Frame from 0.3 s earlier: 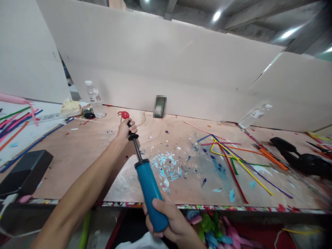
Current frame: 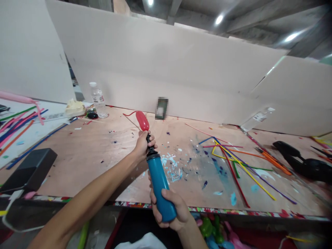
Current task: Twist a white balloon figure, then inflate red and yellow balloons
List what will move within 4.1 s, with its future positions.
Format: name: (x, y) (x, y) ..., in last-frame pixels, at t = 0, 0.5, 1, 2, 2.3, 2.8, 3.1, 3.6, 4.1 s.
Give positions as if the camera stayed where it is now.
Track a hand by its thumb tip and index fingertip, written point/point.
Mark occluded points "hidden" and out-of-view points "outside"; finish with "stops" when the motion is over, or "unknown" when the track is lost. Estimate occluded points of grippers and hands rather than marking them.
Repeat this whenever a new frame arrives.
blue and black balloon pump: (159, 181) (161, 180) (152, 188) (160, 182) (146, 192) (156, 182) (159, 183) (156, 184) (150, 188)
long red balloon: (142, 120) (141, 124) (127, 117) (145, 127) (130, 115) (145, 120) (141, 124) (144, 127) (146, 126)
left hand: (150, 131)/(151, 133) (149, 132)/(149, 134) (136, 123)/(133, 125) (152, 133)/(153, 135) (137, 122)/(136, 124) (149, 130)/(151, 133) (150, 132)/(151, 136) stops
right hand: (163, 186)/(154, 196) (167, 182)/(156, 198) (162, 200)/(151, 202) (169, 187)/(155, 194) (155, 205)/(141, 211) (162, 184)/(149, 188) (166, 187)/(150, 195) (161, 192)/(151, 189) (158, 198)/(149, 185)

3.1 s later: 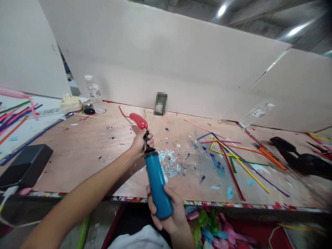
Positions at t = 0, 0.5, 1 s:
blue and black balloon pump: (156, 178) (153, 180) (147, 184)
right hand: (164, 182)/(147, 190) (158, 188)/(149, 185) (155, 194)/(146, 181)

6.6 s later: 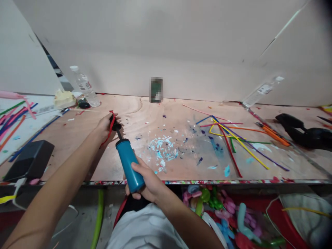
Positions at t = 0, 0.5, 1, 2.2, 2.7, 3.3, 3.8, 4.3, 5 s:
blue and black balloon pump: (128, 159) (144, 160) (176, 146) (200, 130) (205, 127) (187, 119) (187, 116) (205, 119) (193, 120)
long red balloon: (112, 126) (124, 126) (135, 115) (130, 106) (128, 110) (147, 120) (151, 114) (138, 116) (155, 116)
left hand: (115, 114)/(117, 115) (118, 116)/(119, 115) (134, 135)/(134, 131) (100, 88)/(99, 89) (75, 87)/(74, 95) (142, 112)/(142, 113) (155, 115)/(154, 118) (141, 104)/(142, 106) (155, 114)/(157, 117)
right hand: (132, 163)/(128, 160) (153, 169)/(153, 154) (183, 158)/(184, 145) (175, 129)/(174, 129) (185, 125)/(183, 127) (170, 119)/(167, 118) (169, 119)/(164, 117) (182, 120)/(180, 119) (160, 113)/(161, 117)

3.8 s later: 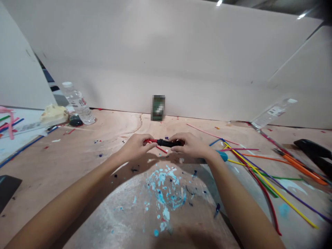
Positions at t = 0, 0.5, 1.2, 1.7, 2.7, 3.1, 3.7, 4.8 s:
blue and black balloon pump: (200, 151) (220, 151) (223, 170) stops
long red balloon: (150, 141) (134, 143) (156, 145) (156, 145) (158, 141) (158, 144) (159, 140) (164, 152)
left hand: (157, 143)/(155, 146) (139, 129)/(140, 130) (157, 144)/(159, 146) (157, 146)/(161, 146) (157, 143)/(160, 142) (158, 148)/(161, 140) (158, 149)/(160, 148) (164, 157)/(167, 152)
right hand: (173, 149)/(168, 145) (189, 147)/(185, 145) (163, 144)/(163, 148) (164, 137)/(165, 138) (162, 140)/(161, 142) (163, 138)/(163, 140) (164, 132)/(164, 136) (161, 160)/(161, 166)

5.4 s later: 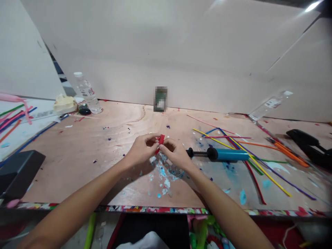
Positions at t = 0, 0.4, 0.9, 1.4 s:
long red balloon: (161, 140) (160, 139) (160, 142) (159, 149)
left hand: (160, 144)/(164, 139) (161, 143)/(159, 135) (161, 142)/(157, 135) (157, 147)/(159, 148)

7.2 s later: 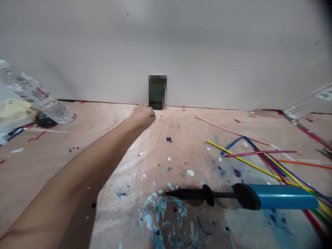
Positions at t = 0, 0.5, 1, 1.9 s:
thin rubber band: hidden hidden (163, 154) (165, 186)

